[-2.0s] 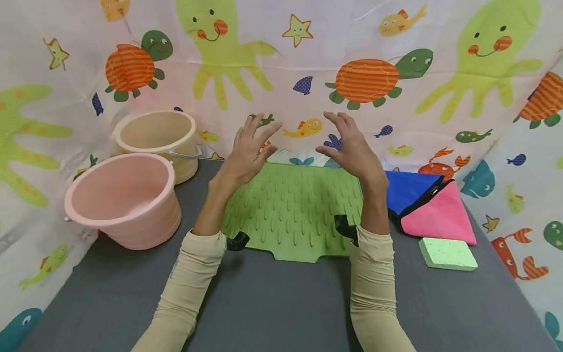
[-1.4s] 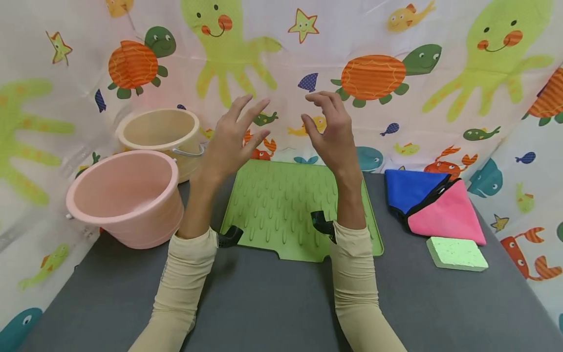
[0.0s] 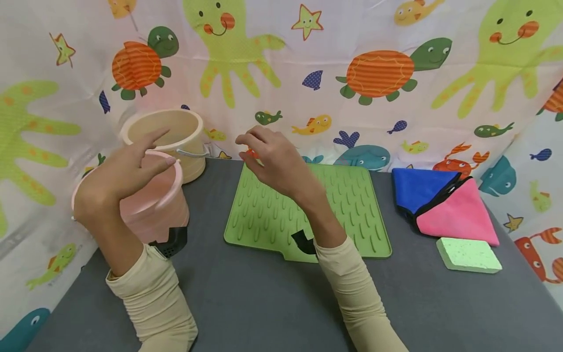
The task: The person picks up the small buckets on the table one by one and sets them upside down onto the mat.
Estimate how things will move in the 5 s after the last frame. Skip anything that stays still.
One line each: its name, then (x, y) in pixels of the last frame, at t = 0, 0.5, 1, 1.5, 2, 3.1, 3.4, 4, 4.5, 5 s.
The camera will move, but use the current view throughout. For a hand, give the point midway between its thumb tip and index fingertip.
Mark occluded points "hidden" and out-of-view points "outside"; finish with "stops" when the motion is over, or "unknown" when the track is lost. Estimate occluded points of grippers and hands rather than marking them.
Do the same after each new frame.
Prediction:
pink plastic bucket: (150, 200) (150, 200) (150, 200) (148, 197) (165, 194) (174, 197) (175, 197) (182, 199) (227, 178) (286, 160)
left hand: (177, 144) (146, 147) (128, 154) (116, 153) (138, 152) (138, 175) (142, 176) (148, 162) (199, 145) (263, 141)
right hand: (242, 151) (212, 180) (198, 193) (189, 211) (206, 201) (213, 203) (219, 205) (224, 190) (266, 162) (326, 137)

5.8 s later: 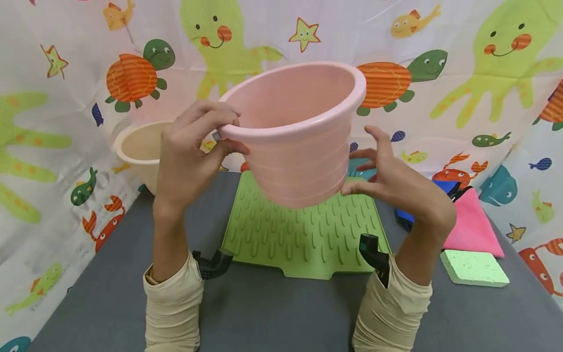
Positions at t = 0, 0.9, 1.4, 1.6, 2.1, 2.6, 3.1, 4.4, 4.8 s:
pink plastic bucket: (296, 135) (361, 106) (389, 93) (396, 91) (385, 83) (361, 77) (337, 73) (315, 102) (295, 124)
left hand: (250, 138) (279, 120) (315, 144) (326, 153) (308, 125) (290, 121) (276, 115) (281, 127) (269, 122)
right hand: (351, 152) (382, 130) (400, 117) (402, 118) (395, 117) (391, 118) (382, 118) (366, 112) (347, 116)

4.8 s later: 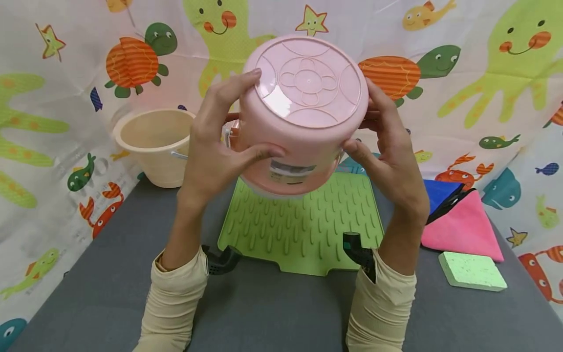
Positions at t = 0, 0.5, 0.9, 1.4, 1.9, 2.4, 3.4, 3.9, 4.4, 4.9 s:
pink plastic bucket: (299, 117) (288, 143) (277, 164) (264, 179) (264, 183) (265, 192) stops
left hand: (272, 114) (261, 117) (257, 127) (251, 145) (247, 158) (250, 175) (251, 171) (252, 171) (252, 172) (245, 168)
right hand: (354, 111) (340, 113) (315, 121) (296, 151) (295, 163) (292, 183) (285, 182) stops

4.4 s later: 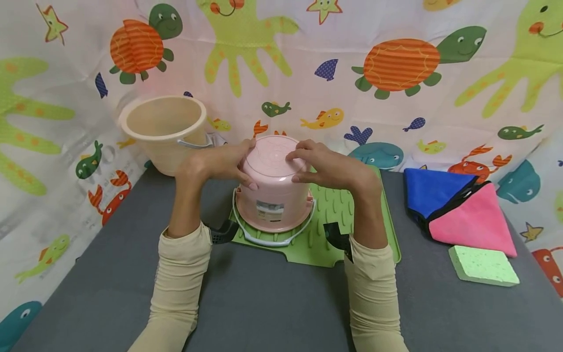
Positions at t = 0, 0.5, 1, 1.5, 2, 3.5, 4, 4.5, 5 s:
cream plastic bucket: (167, 134) (167, 134) (167, 134) (167, 134) (166, 137) (166, 153) (167, 153) (172, 165) (174, 164)
left hand: (260, 162) (252, 159) (230, 149) (204, 141) (173, 132) (178, 164) (174, 171) (170, 180) (168, 185)

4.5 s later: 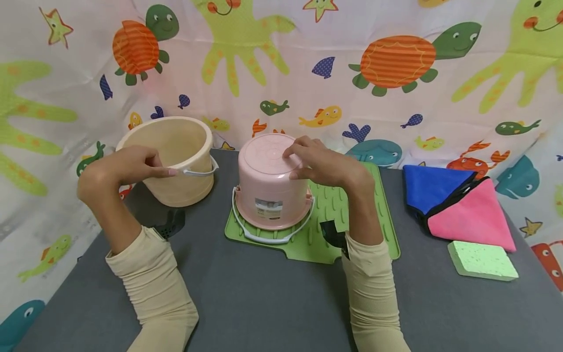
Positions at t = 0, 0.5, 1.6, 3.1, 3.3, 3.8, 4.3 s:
cream plastic bucket: (170, 161) (171, 162) (169, 166) (161, 132) (166, 119) (186, 92) (223, 93)
left hand: (169, 178) (167, 184) (169, 187) (153, 118) (158, 109) (170, 91) (200, 105)
right hand: (290, 171) (291, 171) (290, 170) (291, 172) (291, 171) (288, 162) (286, 109)

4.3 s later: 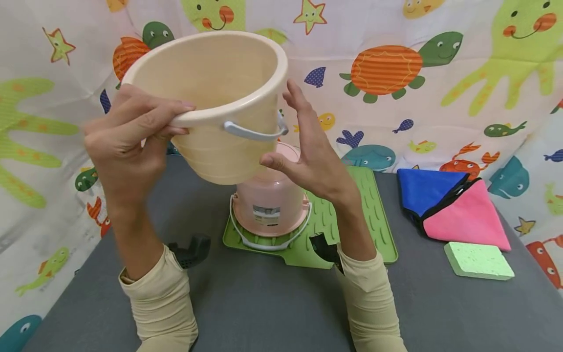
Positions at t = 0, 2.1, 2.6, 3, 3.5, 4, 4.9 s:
cream plastic bucket: (216, 106) (395, 117) (388, 97) (388, 76) (389, 87) (397, 107) (375, 158)
left hand: (195, 117) (332, 137) (337, 131) (342, 132) (327, 117) (337, 127) (347, 137)
right hand: (277, 118) (449, 97) (433, 111) (458, 109) (427, 143) (430, 122) (409, 122)

